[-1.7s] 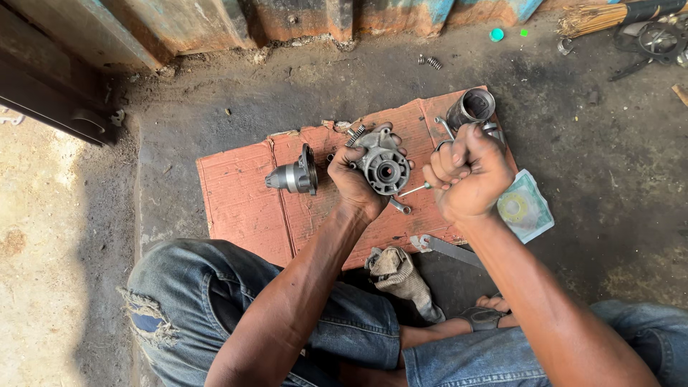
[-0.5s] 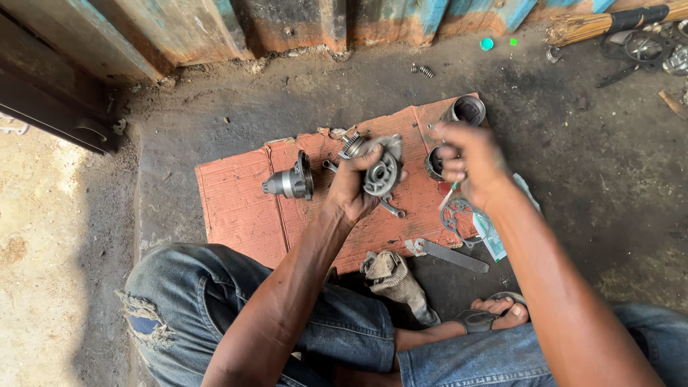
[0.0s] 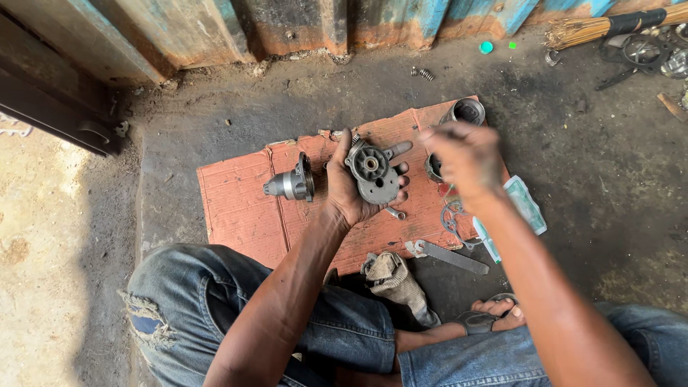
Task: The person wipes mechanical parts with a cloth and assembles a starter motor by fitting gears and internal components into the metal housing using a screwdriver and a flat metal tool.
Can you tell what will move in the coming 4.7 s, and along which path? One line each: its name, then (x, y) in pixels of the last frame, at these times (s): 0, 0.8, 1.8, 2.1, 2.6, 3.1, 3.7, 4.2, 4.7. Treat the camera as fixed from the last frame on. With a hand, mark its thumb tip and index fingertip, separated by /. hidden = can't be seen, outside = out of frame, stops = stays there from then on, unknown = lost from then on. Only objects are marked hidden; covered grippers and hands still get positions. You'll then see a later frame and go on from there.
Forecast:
grey cast metal housing plate with bushing: (374, 174) (392, 186) (382, 178) (400, 199) (403, 184) (406, 185) (408, 192) stops
flat metal blade with hole: (456, 259) (456, 259) (445, 152) (451, 135) (470, 125) (452, 135) (449, 136) (456, 129) (449, 127)
left hand: (342, 128)/(409, 145) (367, 140)/(410, 168) (360, 130)/(411, 154) (415, 169)/(427, 174) (421, 191)/(411, 157) (434, 194)/(431, 179) (427, 203)/(423, 181) (388, 158)/(421, 171) (391, 161)/(421, 171)
right hand: (430, 137)/(426, 138) (425, 180)/(408, 175) (469, 120)/(467, 121) (447, 139)/(458, 116) (432, 142)/(431, 142) (417, 155)/(420, 157) (413, 159)/(415, 157) (418, 151)/(420, 152) (411, 154)/(412, 155)

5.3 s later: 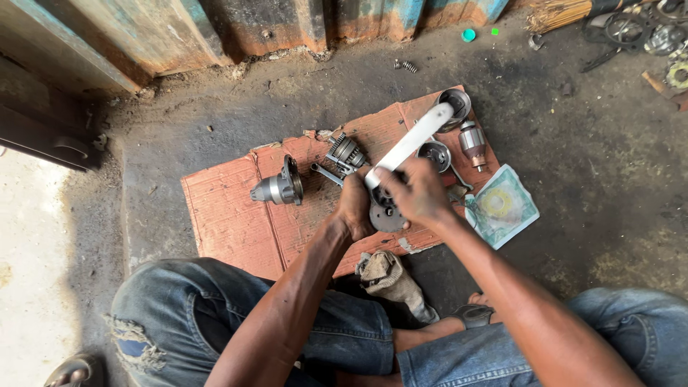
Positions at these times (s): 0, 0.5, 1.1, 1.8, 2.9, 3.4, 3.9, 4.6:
grey cast metal housing plate with bushing: (387, 206) (387, 203) (388, 205) (384, 206) (348, 171) (405, 213) (304, 151) (380, 184)
flat metal blade with hole: (410, 145) (421, 139) (418, 138) (413, 143) (465, 125) (459, 116) (447, 137) (443, 141)
left hand: (369, 175)/(394, 179) (379, 169)/(408, 183) (387, 170)/(406, 189) (385, 171)/(407, 188) (322, 146)/(358, 146) (411, 227)/(422, 201) (268, 131)/(297, 112) (359, 158)/(389, 153)
right hand: (379, 170)/(377, 170) (391, 165)/(390, 168) (383, 171)/(389, 171) (381, 174)/(386, 174) (439, 136)/(427, 140) (428, 140)/(418, 136) (421, 148)/(418, 150) (409, 152)/(409, 155)

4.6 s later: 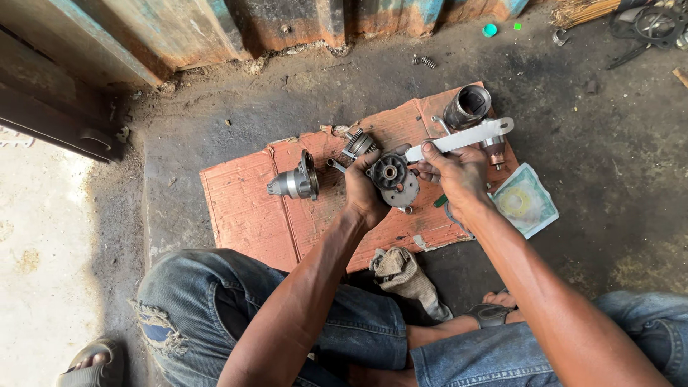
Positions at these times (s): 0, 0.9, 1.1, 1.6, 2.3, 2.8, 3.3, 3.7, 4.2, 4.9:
grey cast metal housing plate with bushing: (394, 181) (383, 173) (339, 142) (389, 179) (388, 181) (392, 184) (397, 182) (398, 182) (400, 186) (393, 198)
flat metal blade with hole: (460, 139) (447, 137) (460, 124) (444, 126) (447, 125) (451, 130) (458, 127) (461, 137) (456, 139) (441, 141)
left hand: (374, 154)/(405, 150) (354, 142)/(384, 139) (316, 116)/(349, 105) (378, 147)/(409, 159) (374, 150)/(408, 155) (372, 154)/(401, 157) (375, 152)/(395, 154) (376, 155)/(394, 152) (380, 150)/(399, 152) (394, 152)/(399, 173)
right hand: (425, 149)/(425, 152) (422, 158)/(419, 162) (433, 145)/(428, 148) (414, 157)/(413, 156) (414, 155)/(415, 155) (414, 149)/(415, 148) (417, 149)/(418, 151) (419, 149)/(420, 149) (414, 151)/(414, 151) (408, 165)/(408, 164)

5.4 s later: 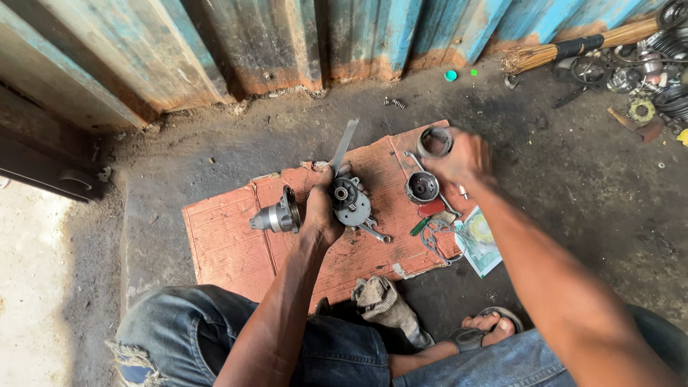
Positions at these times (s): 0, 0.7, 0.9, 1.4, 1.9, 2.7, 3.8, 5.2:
grey cast metal housing plate with bushing: (348, 201) (355, 208) (361, 214) (387, 219) (387, 220) (384, 215) (386, 213) (386, 222)
flat metal blade with hole: (343, 148) (350, 160) (362, 157) (433, 161) (428, 165) (416, 166) (419, 154) (406, 163)
left hand: (327, 169)/(351, 168) (335, 174)/(361, 176) (347, 175)/(373, 179) (362, 170)/(404, 195) (352, 167)/(402, 194) (359, 167)/(396, 184) (373, 179)/(390, 186) (381, 191)/(402, 201)
right hand: (427, 165)/(446, 138) (425, 151)/(448, 131) (423, 163)/(442, 145) (419, 167)/(416, 171) (409, 171)/(409, 172) (396, 178)/(397, 176) (383, 181)/(391, 174) (377, 193)/(382, 194)

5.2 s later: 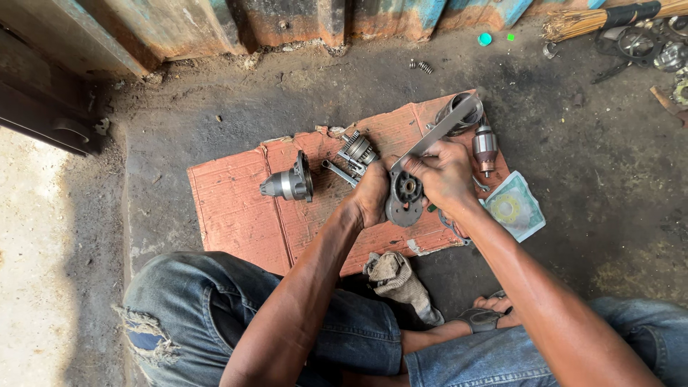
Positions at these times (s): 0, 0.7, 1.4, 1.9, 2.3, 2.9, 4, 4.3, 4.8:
grey cast metal housing plate with bushing: (405, 197) (389, 183) (388, 183) (375, 166) (370, 166) (380, 170) (387, 176) (376, 174) (368, 176)
flat metal blade with hole: (435, 133) (408, 154) (402, 152) (445, 127) (436, 135) (451, 123) (444, 123) (471, 110) (420, 168)
left hand: (403, 163)/(425, 176) (382, 149)/(403, 158) (380, 150)/(406, 160) (352, 143)/(387, 134) (343, 143)/(376, 130) (351, 146)/(381, 135) (362, 147)/(395, 146) (360, 143)/(379, 147) (358, 143)/(383, 147)
right hand: (400, 165)/(404, 166) (388, 193)/(395, 182) (387, 190)/(392, 177) (404, 165)/(403, 158) (400, 170)/(399, 164) (406, 151)/(407, 153) (404, 154)/(408, 157) (432, 143)/(433, 141) (431, 193)/(422, 159)

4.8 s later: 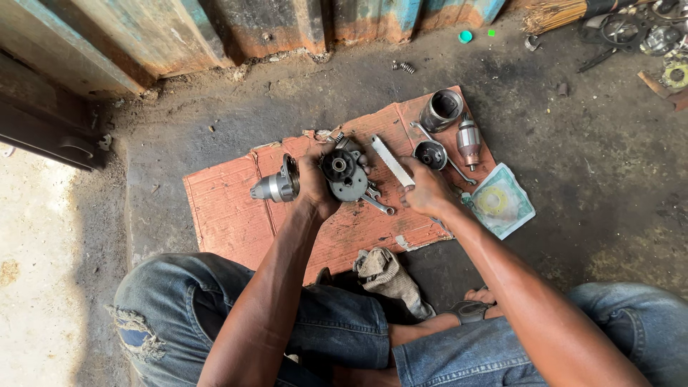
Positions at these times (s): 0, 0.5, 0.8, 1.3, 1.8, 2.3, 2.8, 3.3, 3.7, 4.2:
grey cast metal housing plate with bushing: (343, 174) (308, 159) (270, 148) (369, 189) (398, 212) (278, 139) (291, 146) (333, 163) (348, 171) (350, 172)
round metal end cap: (430, 156) (430, 156) (430, 156) (420, 139) (416, 149) (403, 154) stops
left hand: (331, 143)/(355, 146) (291, 122)/(304, 118) (245, 115)/(264, 116) (373, 176)/(366, 166) (403, 206)/(398, 192) (257, 123)/(273, 118) (270, 123)/(282, 127) (321, 135)/(334, 140) (341, 145)/(351, 150) (345, 145)/(354, 152)
right hand: (410, 188)/(399, 156) (448, 160)/(446, 148) (444, 166)/(453, 141) (406, 164)/(418, 118) (411, 160)/(413, 140) (361, 181)/(338, 173) (346, 188)/(331, 184) (394, 162)/(386, 160) (411, 156)/(406, 163) (402, 163)/(402, 158)

